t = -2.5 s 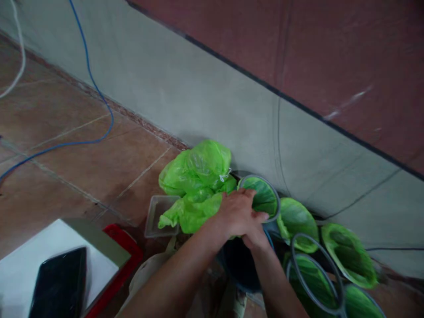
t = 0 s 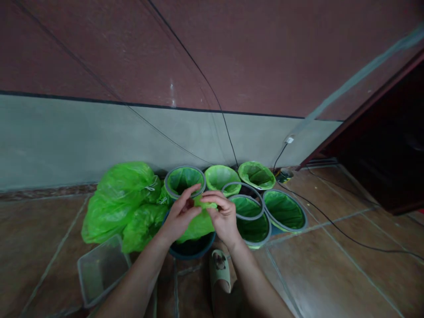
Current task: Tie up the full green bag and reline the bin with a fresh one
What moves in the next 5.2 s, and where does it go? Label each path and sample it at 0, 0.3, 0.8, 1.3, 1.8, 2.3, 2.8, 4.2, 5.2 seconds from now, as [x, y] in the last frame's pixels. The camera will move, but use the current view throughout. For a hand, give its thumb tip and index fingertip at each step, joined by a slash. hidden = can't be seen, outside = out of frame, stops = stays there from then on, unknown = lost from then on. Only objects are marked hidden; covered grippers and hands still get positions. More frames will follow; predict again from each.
empty green plastic bin bag: [197, 223] [190, 224] [186, 212] [190, 223] [195, 221] [198, 213] [192, 215] [196, 221] [219, 203]
left hand: [201, 208]/[202, 188] [195, 202]/[194, 199] [161, 190]/[156, 189] [191, 201]/[190, 202] [196, 203]/[197, 203] [178, 212]/[176, 209] [150, 208]/[149, 206] [191, 201]/[192, 184] [170, 204]/[176, 204]
right hand: [206, 205]/[199, 202] [197, 208]/[202, 188] [220, 196]/[217, 196] [198, 197]/[194, 195] [202, 195]/[201, 197] [254, 182]/[252, 184] [270, 186]/[268, 191] [190, 200]/[190, 200] [285, 180]/[279, 184]

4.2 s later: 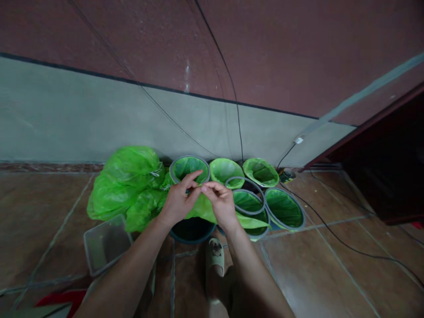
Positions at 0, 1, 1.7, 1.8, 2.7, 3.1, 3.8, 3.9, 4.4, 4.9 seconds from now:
empty green plastic bin bag: [205, 208] [228, 194] [219, 187] [218, 186] [216, 188] [216, 188] [219, 191] [209, 187] [213, 189] [214, 195]
left hand: [202, 189]/[203, 173] [179, 189]/[184, 190] [156, 170]/[158, 170] [156, 170]/[158, 170] [152, 175]/[152, 166] [151, 170]/[150, 170] [171, 170]/[174, 168] [188, 176]/[189, 169] [206, 191]/[209, 179] [173, 192]/[178, 182]
right hand: [202, 187]/[201, 188] [300, 178]/[292, 182] [295, 178]/[288, 181] [294, 178]/[288, 181] [286, 184]/[284, 186] [286, 185]/[284, 187] unknown

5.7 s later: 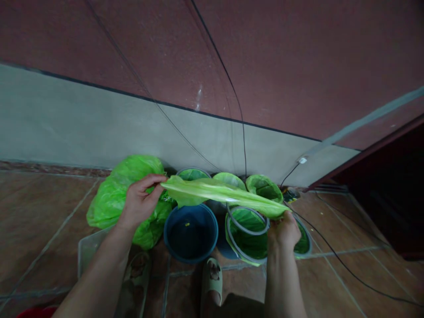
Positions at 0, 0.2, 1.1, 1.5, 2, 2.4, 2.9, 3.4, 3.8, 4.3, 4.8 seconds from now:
empty green plastic bin bag: [220, 194] [224, 197] [222, 206] [217, 205] [201, 195] [193, 203] [212, 231] [216, 220] [218, 218] [230, 214] [230, 214]
left hand: [166, 185]/[167, 181] [171, 200]/[172, 207] [173, 196]/[171, 197] [162, 190]/[165, 179] [149, 173]/[145, 173] [149, 175]/[152, 176] [208, 207]/[211, 202] [208, 216]/[206, 220] [193, 211]/[194, 213] [191, 217]/[195, 201] [169, 194]/[173, 191]
right hand: [282, 210]/[286, 213] [287, 212]/[290, 217] [293, 214]/[294, 218] [289, 209]/[289, 215] [284, 207]/[280, 210] [268, 205]/[270, 204] [206, 206]/[207, 200] [230, 199]/[227, 201] [262, 198]/[258, 200] [272, 201]/[267, 203] [290, 207]/[285, 210]

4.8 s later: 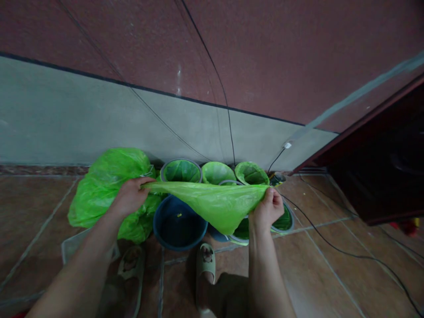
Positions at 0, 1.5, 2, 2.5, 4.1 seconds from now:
empty green plastic bin bag: [215, 201] [166, 194] [162, 185] [167, 198] [166, 223]
left hand: [152, 186]/[157, 184] [183, 213]/[186, 207] [164, 179]/[165, 181] [184, 195]/[186, 199] unknown
right hand: [271, 189]/[267, 193] [164, 223]/[156, 215] [190, 210]/[189, 197] [174, 221]/[166, 207] [227, 189]/[227, 189]

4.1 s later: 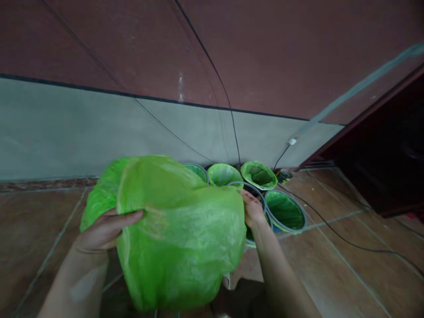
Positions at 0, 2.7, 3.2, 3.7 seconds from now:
empty green plastic bin bag: [179, 231] [192, 220] [203, 223] [195, 208]
right hand: [238, 193]/[238, 192] [255, 192]/[254, 191] [259, 193]/[259, 198] [249, 195]/[241, 196]

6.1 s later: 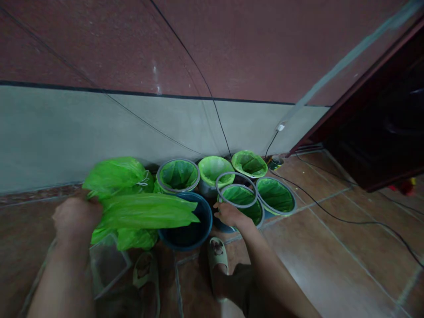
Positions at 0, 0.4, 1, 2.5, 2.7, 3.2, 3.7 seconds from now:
empty green plastic bin bag: [146, 213] [166, 219] [193, 227] [199, 235] [195, 226] [192, 229] [183, 227]
right hand: [216, 215]/[213, 210] [202, 219]/[200, 210] [208, 226]/[202, 222] [198, 219]/[198, 220] [203, 203]/[203, 210] [206, 205]/[207, 208] [216, 214]/[216, 214]

